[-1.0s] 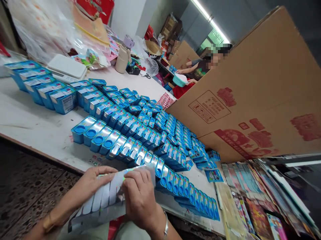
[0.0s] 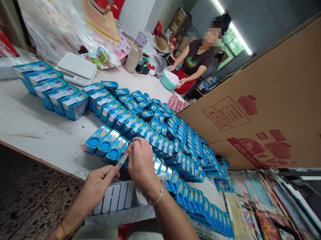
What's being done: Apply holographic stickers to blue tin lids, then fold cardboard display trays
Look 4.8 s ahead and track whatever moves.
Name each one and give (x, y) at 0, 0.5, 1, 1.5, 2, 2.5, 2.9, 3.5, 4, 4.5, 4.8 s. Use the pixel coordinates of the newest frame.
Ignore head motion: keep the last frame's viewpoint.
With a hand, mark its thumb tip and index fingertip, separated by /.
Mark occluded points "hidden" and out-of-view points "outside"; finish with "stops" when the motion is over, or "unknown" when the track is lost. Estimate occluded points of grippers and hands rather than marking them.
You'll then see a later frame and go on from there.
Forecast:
holographic sticker sheet: (122, 202) (124, 206) (119, 237) (124, 238) (124, 231) (116, 209) (118, 201) (118, 237) outside outside outside
holographic sticker: (122, 160) (124, 155) stops
holographic sticker: hidden hidden (135, 221) (143, 220) (130, 216) (113, 158) (114, 152) (115, 148) stops
holographic sticker: hidden hidden hidden hidden hidden hidden hidden (132, 219) outside (144, 235) (129, 226)
left hand: (120, 167)/(117, 180) (121, 165)/(116, 178) (134, 205)/(134, 207) (135, 203)/(136, 201) (114, 193)/(115, 177) (110, 166)/(108, 177) (110, 160)/(107, 172) (118, 195)/(110, 206) (151, 214)/(150, 222) (151, 216)/(150, 228) (134, 202)/(135, 214)
right hand: (129, 149)/(127, 149) (131, 144)/(129, 139) (146, 207)/(142, 199) (154, 211)/(150, 206) (146, 196)/(143, 204) (120, 146)/(120, 150) (118, 144)/(118, 142) (144, 198)/(139, 187) (157, 220)/(150, 213) (154, 216)/(148, 214) (141, 206)/(135, 207)

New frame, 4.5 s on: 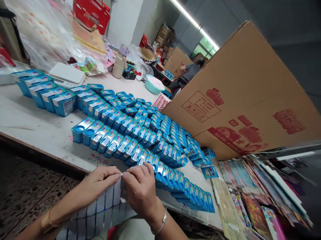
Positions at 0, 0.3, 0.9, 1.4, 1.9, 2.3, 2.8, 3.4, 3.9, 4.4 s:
holographic sticker sheet: (100, 213) (89, 204) (77, 195) (82, 172) (88, 178) (88, 191) (108, 212) (95, 208) (72, 187) (81, 167)
holographic sticker: (117, 189) (105, 183) (78, 150) (86, 132) (90, 132) (92, 129) stops
holographic sticker: hidden hidden hidden hidden hidden hidden (118, 192) (111, 185) (66, 148) (73, 129)
left hand: (123, 175)/(123, 186) (110, 167)/(112, 178) (87, 168)/(94, 152) (84, 136)/(86, 149) (88, 137)/(87, 154) (96, 165)/(100, 167) (115, 177)/(119, 177) (110, 167)/(116, 167) (57, 160)/(86, 154) (71, 135)/(76, 146)
right hand: (128, 179)/(122, 177) (117, 171)/(111, 172) (91, 143)/(90, 148) (94, 124)/(93, 127) (95, 125)/(95, 120) (106, 154)/(103, 144) (127, 178)/(118, 176) (121, 178)/(113, 179) (76, 132)/(77, 137) (82, 121)/(82, 123)

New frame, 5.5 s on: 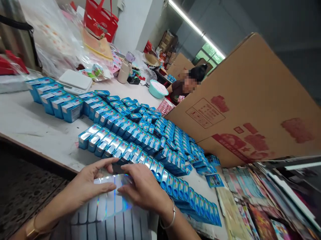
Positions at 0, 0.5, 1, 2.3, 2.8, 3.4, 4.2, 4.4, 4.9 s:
holographic sticker sheet: (108, 212) outside (157, 239) (158, 207) (155, 213) outside outside outside (174, 228)
holographic sticker: hidden (147, 225) (158, 217) (150, 172) (154, 169) stops
holographic sticker: hidden hidden hidden hidden hidden outside (187, 232) (191, 216) (171, 191)
left hand: (116, 182)/(119, 159) (160, 215)/(159, 228) (165, 202)/(159, 216) (156, 179)/(153, 189) (160, 186)/(155, 190) (190, 232)/(192, 228) (176, 216)/(178, 213) (157, 212)/(158, 192) (173, 197)/(165, 208)
right hand: (118, 193)/(120, 171) (161, 211)/(160, 211) (175, 214)/(171, 214) (156, 165)/(156, 165) (162, 162)/(160, 155) (191, 232)/(188, 224) (191, 221)/(191, 223) (200, 215)/(200, 222) (174, 180)/(175, 184)

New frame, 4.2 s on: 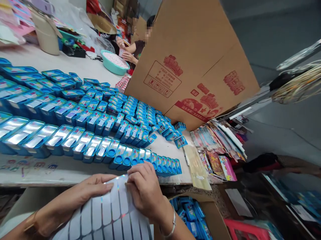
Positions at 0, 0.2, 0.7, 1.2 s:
holographic sticker sheet: (106, 213) (107, 215) (117, 197) (113, 184)
holographic sticker: (123, 195) (124, 180) (115, 164) (111, 155)
left hand: (115, 186)/(126, 181) (111, 188)/(116, 170) (116, 169)/(113, 182) (112, 161)/(111, 170)
right hand: (130, 184)/(129, 186) (135, 175)/(135, 182) (118, 152)/(119, 156) (115, 144)/(115, 145)

